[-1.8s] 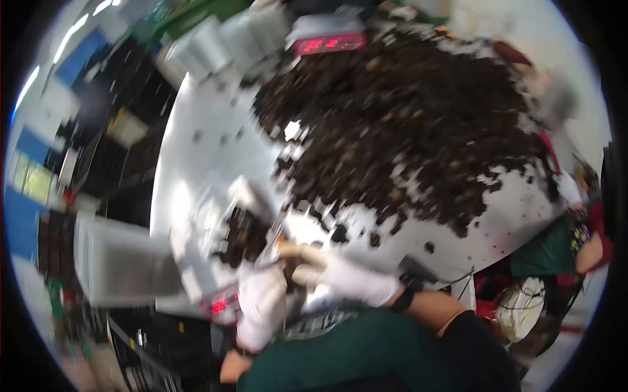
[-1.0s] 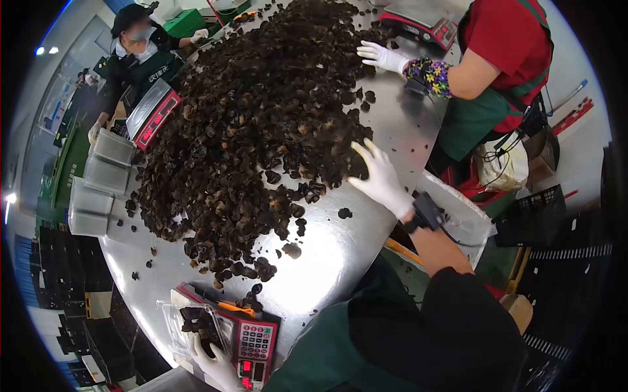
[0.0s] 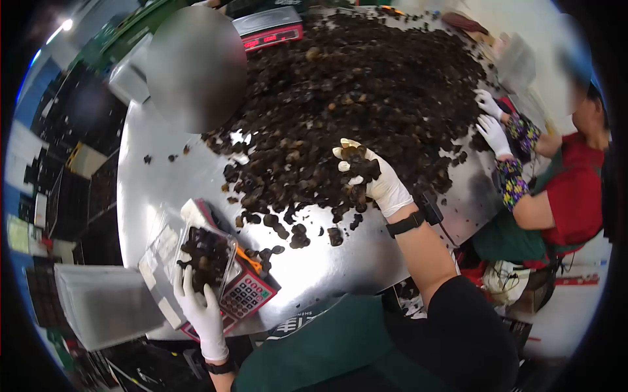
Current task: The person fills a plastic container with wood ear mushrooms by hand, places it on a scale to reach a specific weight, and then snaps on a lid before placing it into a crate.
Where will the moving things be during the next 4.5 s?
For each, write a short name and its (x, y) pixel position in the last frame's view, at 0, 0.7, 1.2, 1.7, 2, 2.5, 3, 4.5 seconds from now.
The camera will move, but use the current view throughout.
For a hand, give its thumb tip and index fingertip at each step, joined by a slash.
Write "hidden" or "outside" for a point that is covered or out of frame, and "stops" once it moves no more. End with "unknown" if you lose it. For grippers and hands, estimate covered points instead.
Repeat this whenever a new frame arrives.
clear plastic clamshell container: (201, 259) (185, 273) (190, 275) (190, 266) (190, 266) (203, 255) stops
handful of wood ear mushrooms: (359, 165) (184, 242) (181, 259) hidden hidden hidden hidden hidden
left hand: (203, 289)/(188, 267) (211, 287)/(172, 269) (204, 310)/(183, 299) (287, 314)/(272, 287) (235, 300)/(228, 286) (200, 279)/(186, 263) (194, 302)/(181, 289) (187, 305)/(176, 293)
right hand: (356, 147)/(340, 138) (172, 226)/(163, 227) (191, 263)/(169, 251) (297, 287)/(291, 286) (437, 218)/(438, 228) (384, 232)/(380, 212) (350, 203)/(347, 182) (331, 181)/(332, 186)

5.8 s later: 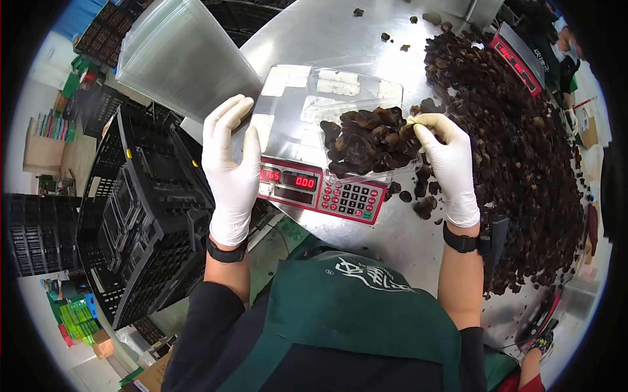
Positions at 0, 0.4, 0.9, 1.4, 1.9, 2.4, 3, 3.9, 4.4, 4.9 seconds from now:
clear plastic clamshell container: (363, 132) (363, 132) (363, 132) (367, 124) (370, 138) (365, 155) (308, 187) (146, 225) hidden hidden
left hand: (251, 129)/(251, 101) (282, 90)/(285, 65) (293, 76)/(284, 56) (321, 73)/(308, 46) (320, 171)/(318, 134) (315, 197)/(297, 148) (216, 248)/(190, 190) (152, 240)/(148, 221) (164, 37)/(164, 18) (129, 10)/outside
right hand: (416, 128)/(412, 122) (399, 126)/(393, 116) (456, 183)/(452, 173) (447, 211)/(441, 202) (416, 164)/(414, 143) (415, 188)/(413, 161) (386, 203)/(372, 160) (413, 199)/(402, 184) (431, 248)/(424, 237) (433, 253)/(433, 244)

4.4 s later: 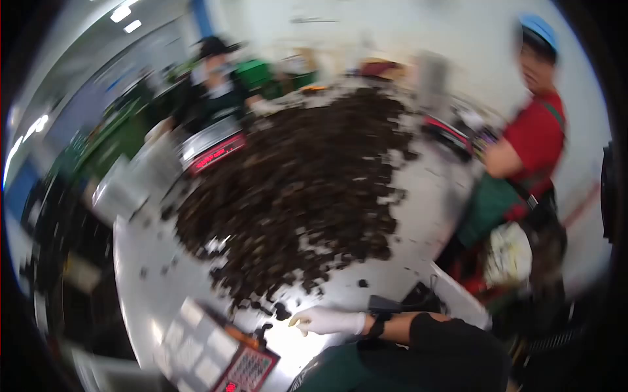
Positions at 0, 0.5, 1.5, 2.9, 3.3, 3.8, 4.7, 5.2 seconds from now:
handful of wood ear mushrooms: hidden hidden (307, 270) (306, 250) (294, 265) (181, 342) (200, 344) (200, 344)
handful of wood ear mushrooms: hidden hidden hidden hidden hidden hidden (280, 248) (280, 235)
right hand: (298, 325)/(291, 326) (319, 313)/(314, 310) (303, 278)/(300, 263) (308, 236)/(305, 244) (282, 236)/(263, 252) (180, 351)/(180, 345) (282, 254)/(276, 242) (275, 238)/(275, 232)

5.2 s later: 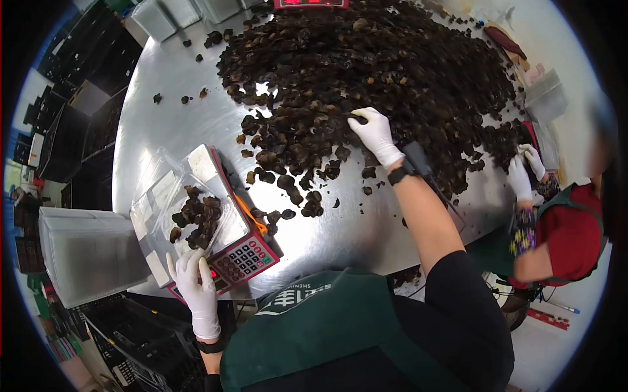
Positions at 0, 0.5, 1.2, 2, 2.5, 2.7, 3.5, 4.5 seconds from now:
clear plastic clamshell container: (191, 211) (186, 217) (176, 223) (171, 235) (172, 231) (187, 223) (195, 207) (177, 226)
handful of wood ear mushrooms: (357, 121) (308, 161) (180, 222) hidden hidden hidden hidden hidden
left hand: (201, 261)/(202, 253) (192, 266)/(186, 257) (196, 243)/(184, 237) (173, 265)/(173, 258) (227, 277)/(220, 271) (180, 260)/(175, 254) (203, 232)/(186, 205) (187, 246)/(161, 225)
right hand: (350, 121)/(352, 114) (293, 136)/(277, 137) (167, 222)/(169, 217) (203, 226)/(192, 219) (278, 242)/(270, 236) (318, 211)/(312, 206) (323, 146)/(323, 138) (178, 229)/(171, 205)

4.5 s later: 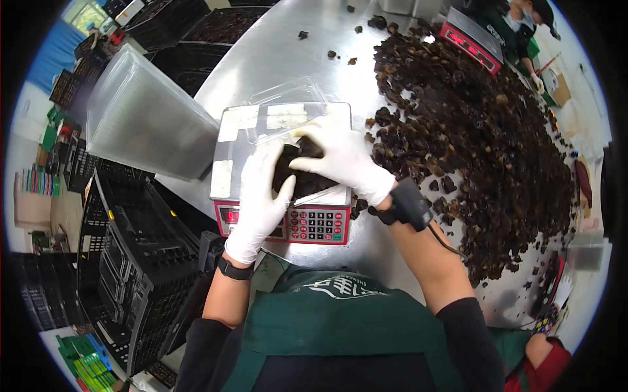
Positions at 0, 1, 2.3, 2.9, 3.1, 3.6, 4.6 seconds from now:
clear plastic clamshell container: (302, 157) (295, 159) (304, 157) (303, 155) (303, 157) (310, 164) (117, 275)
left hand: (289, 181)/(282, 145) (197, 140)/(181, 118) (252, 153)/(249, 131) (251, 152)/(249, 130) (253, 152)/(251, 131) (275, 210)/(276, 189) (95, 305)/(84, 277)
right hand: (296, 160)/(303, 134) (435, 212)/(426, 212) (300, 201)/(295, 189) (292, 171)/(293, 171) (294, 172)/(293, 172) (372, 167)/(374, 140) (284, 250)/(279, 195)

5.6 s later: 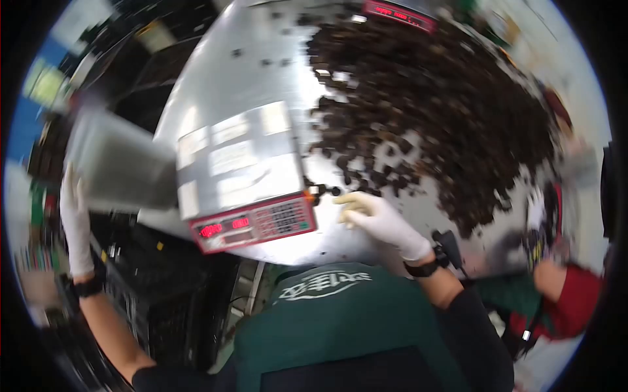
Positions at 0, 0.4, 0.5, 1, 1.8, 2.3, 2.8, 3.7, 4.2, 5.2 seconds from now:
clear plastic clamshell container: hidden hidden hidden (245, 150) (248, 149) (246, 154) (255, 150) (258, 148) (261, 155) (263, 149)
handful of wood ear mushrooms: hidden hidden hidden (391, 167) (356, 118) (299, 104) (262, 159) stops
left hand: (79, 183)/(74, 168) (65, 160)/(64, 161) (55, 154)/(55, 152) (247, 185)/(245, 178) (267, 198)/(265, 184) (240, 197)/(233, 169) (252, 189)/(238, 157) (253, 187)/(248, 161) (253, 186)/(249, 164) (255, 183)/(255, 159)
right hand: (348, 214)/(337, 204) (396, 209)/(403, 190) (401, 198)/(416, 172) (388, 161)/(390, 157) (349, 114)/(349, 113) (296, 91)/(291, 94) (319, 126)/(313, 112) (412, 139)/(403, 140) (449, 256)/(450, 256) (357, 176)/(362, 167)

